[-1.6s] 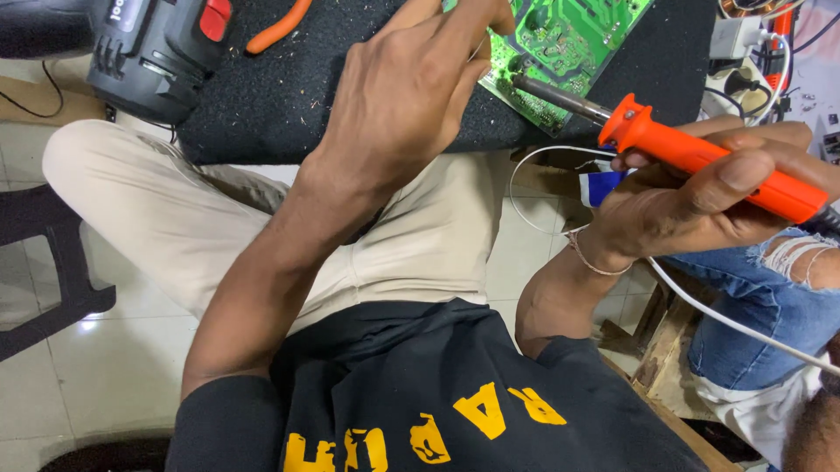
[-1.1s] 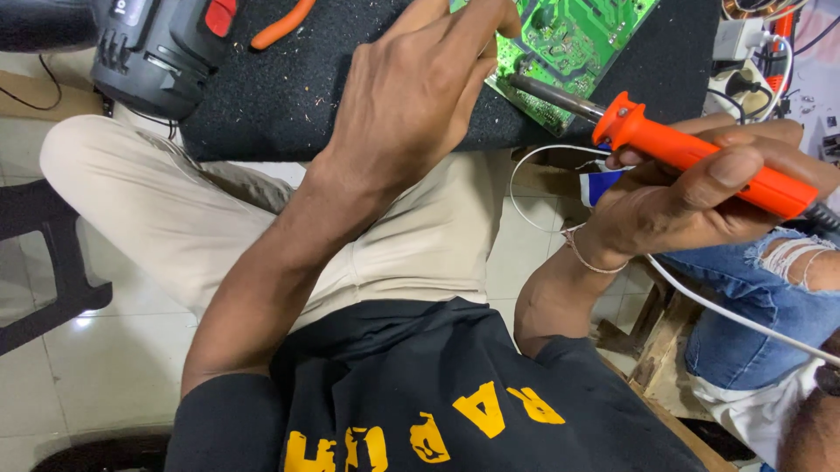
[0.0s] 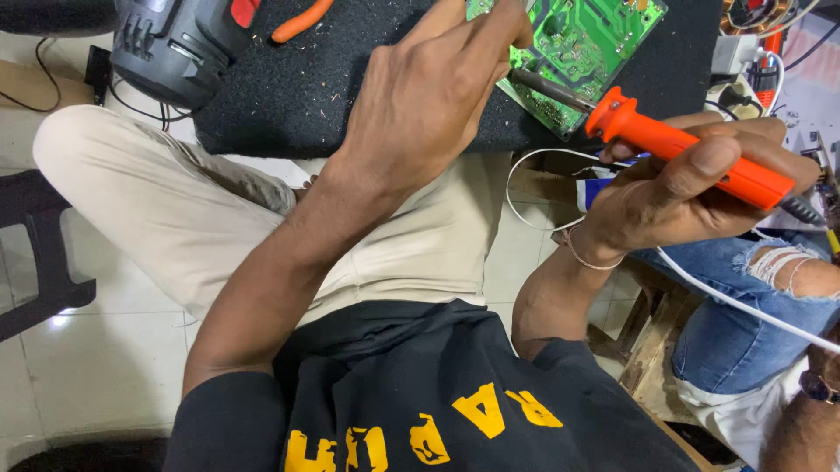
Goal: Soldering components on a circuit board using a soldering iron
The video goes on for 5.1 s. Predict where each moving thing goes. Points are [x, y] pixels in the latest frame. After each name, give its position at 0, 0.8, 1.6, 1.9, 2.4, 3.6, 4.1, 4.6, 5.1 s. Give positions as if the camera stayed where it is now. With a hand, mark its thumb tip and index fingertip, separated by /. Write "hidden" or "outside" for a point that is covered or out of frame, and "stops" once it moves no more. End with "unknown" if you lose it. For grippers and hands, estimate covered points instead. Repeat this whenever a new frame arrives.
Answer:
orange soldering iron: [656, 138] [659, 137] [657, 133] [652, 133] [662, 142] [671, 165] [650, 151] [651, 153] [651, 161]
left hand: [494, 58]/[516, 40] [491, 55]/[517, 35] [487, 50]/[511, 41] [490, 47]/[510, 40] [494, 53]/[513, 48] [494, 51]/[512, 56] [491, 57]/[496, 56] [478, 58]/[490, 53] [488, 59]/[486, 51]
right hand: [728, 140]/[725, 162] [726, 147]/[807, 167] [724, 141]/[808, 157] [716, 137]/[786, 144] [734, 146]/[727, 163] [738, 178]/[830, 211] [712, 162]/[771, 147] [728, 158]/[715, 171] [717, 171]/[714, 184]

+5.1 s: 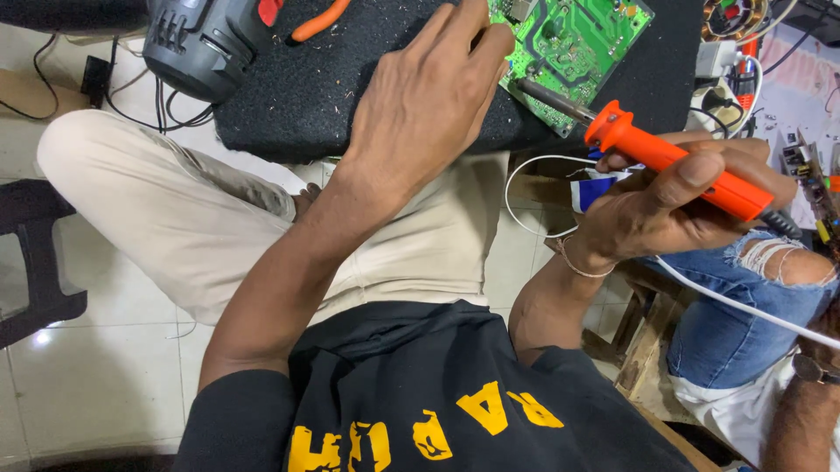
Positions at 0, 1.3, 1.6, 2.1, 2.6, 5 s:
orange soldering iron: [648, 149] [645, 148] [650, 158] [670, 188] [670, 186] [703, 199]
right hand: [710, 155]/[707, 169] [705, 155]/[714, 162] [717, 166]/[713, 172] [739, 198]/[724, 214] [740, 207]/[734, 207] [770, 221]/[782, 223]

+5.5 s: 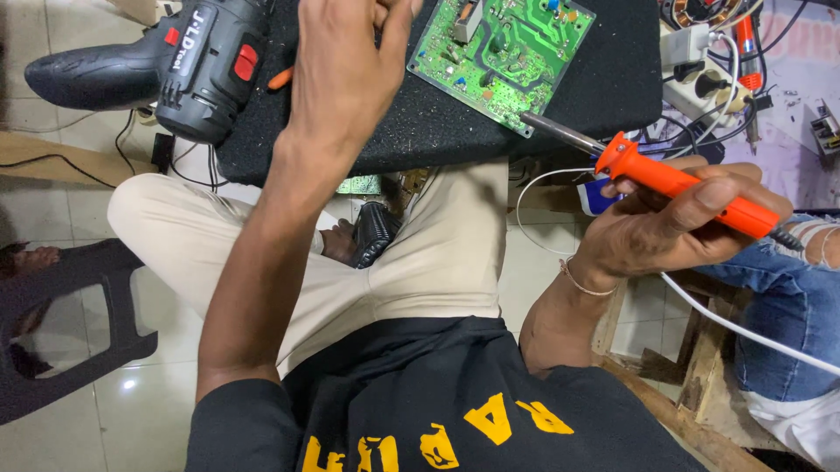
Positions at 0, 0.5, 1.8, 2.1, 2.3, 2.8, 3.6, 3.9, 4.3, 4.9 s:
orange soldering iron: [656, 176] [645, 169] [652, 169] [647, 165] [639, 160] [635, 141] [637, 93] [668, 124] [646, 123] [633, 138]
thin solder wire: hidden hidden [369, 96] [357, 96] [349, 96] [331, 97] hidden hidden hidden [345, 97]
left hand: outside/[386, 18] [421, 52]/[430, 43] unknown
right hand: [723, 183]/[723, 191] [711, 174]/[711, 186] [716, 177]/[720, 182] [710, 167]/[713, 179] [700, 164]/[703, 174] [699, 142]/[701, 156] [704, 82]/[696, 104] [737, 119]/[705, 138] [706, 119]/[690, 137] [691, 134]/[681, 144]

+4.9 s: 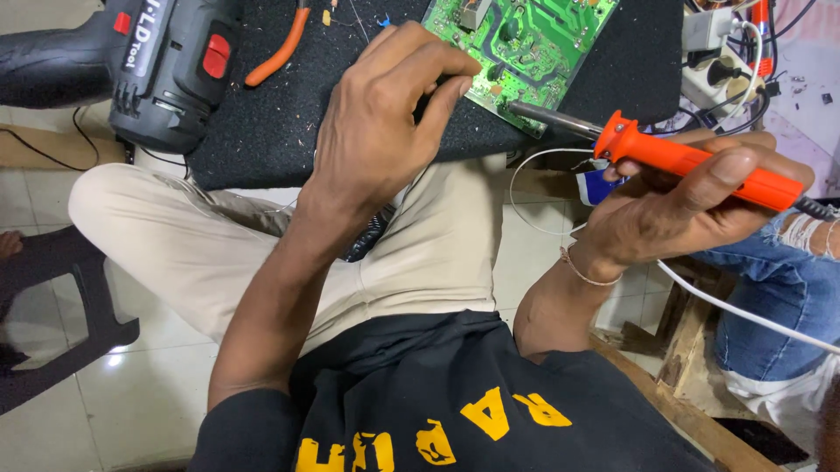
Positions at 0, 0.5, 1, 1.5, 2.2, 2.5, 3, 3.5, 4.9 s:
orange soldering iron: [664, 155] [644, 157] [646, 158] [667, 149] [613, 116] [593, 114] [591, 115] [581, 116] [571, 110]
left hand: [465, 75]/[470, 73] [452, 73]/[456, 69] [453, 74]/[456, 73] [426, 58]/[441, 53] [417, 60]/[436, 52] stops
right hand: [736, 159]/[715, 161] [719, 157]/[713, 165] [720, 161]/[715, 164] [752, 148]/[729, 160] [678, 107]/[687, 120] [656, 103]/[662, 112] [655, 103]/[662, 113] [635, 100]/[648, 116] [625, 91]/[641, 106]

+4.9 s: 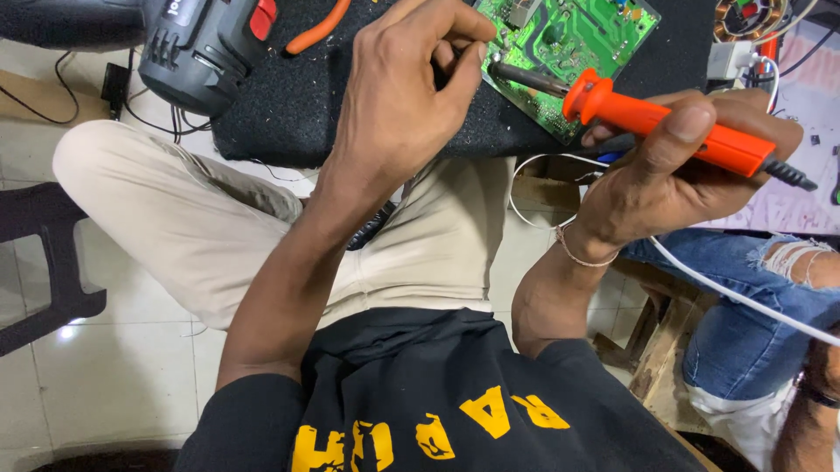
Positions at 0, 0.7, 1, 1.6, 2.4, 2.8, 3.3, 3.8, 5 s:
orange soldering iron: [634, 115] [633, 112] [639, 111] [666, 140] [662, 161] [662, 158] [669, 157] [664, 158] [647, 141]
left hand: [470, 50]/[488, 40] [467, 50]/[486, 41] [468, 51]/[486, 40] [469, 57]/[490, 47] [481, 70]/[496, 65] [482, 71]/[496, 62] [501, 56]/[497, 57] [503, 69]/[505, 63] [500, 67]/[501, 58]
right hand: [701, 101]/[703, 120] [697, 99]/[707, 118] [708, 95]/[711, 114] [744, 139]/[737, 156] [733, 161]/[730, 175] [732, 162]/[726, 170] [737, 161]/[733, 168] [725, 171]/[781, 172] [715, 142]/[709, 164]

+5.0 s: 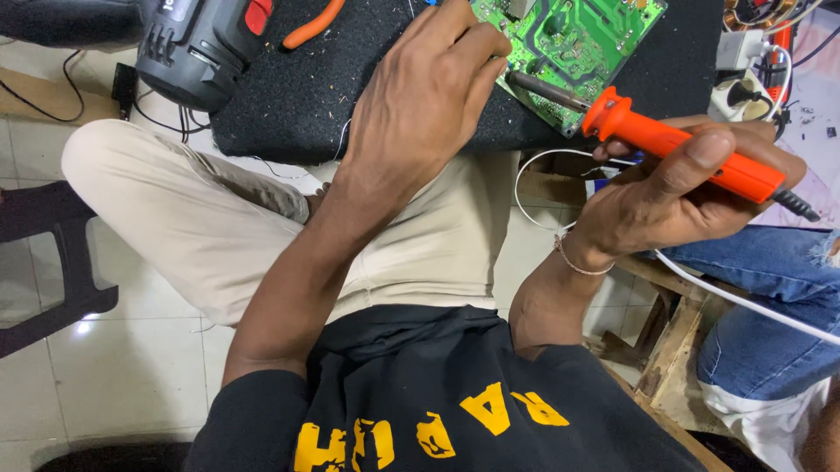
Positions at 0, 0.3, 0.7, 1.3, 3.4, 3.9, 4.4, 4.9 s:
orange soldering iron: [651, 135] [652, 137] [656, 142] [667, 150] [698, 203] [695, 201] [692, 207] [721, 228]
thin solder wire: [345, 126] [346, 125] [347, 124] [345, 125] [419, 71] [364, 109] [311, 145] [309, 138]
right hand: [721, 136]/[716, 158] [722, 139]/[722, 156] [729, 142]/[722, 159] [742, 150]/[731, 163] [785, 216]/[769, 223] [784, 213]/[766, 221] [769, 227]/[796, 226] [810, 255]/[809, 243]

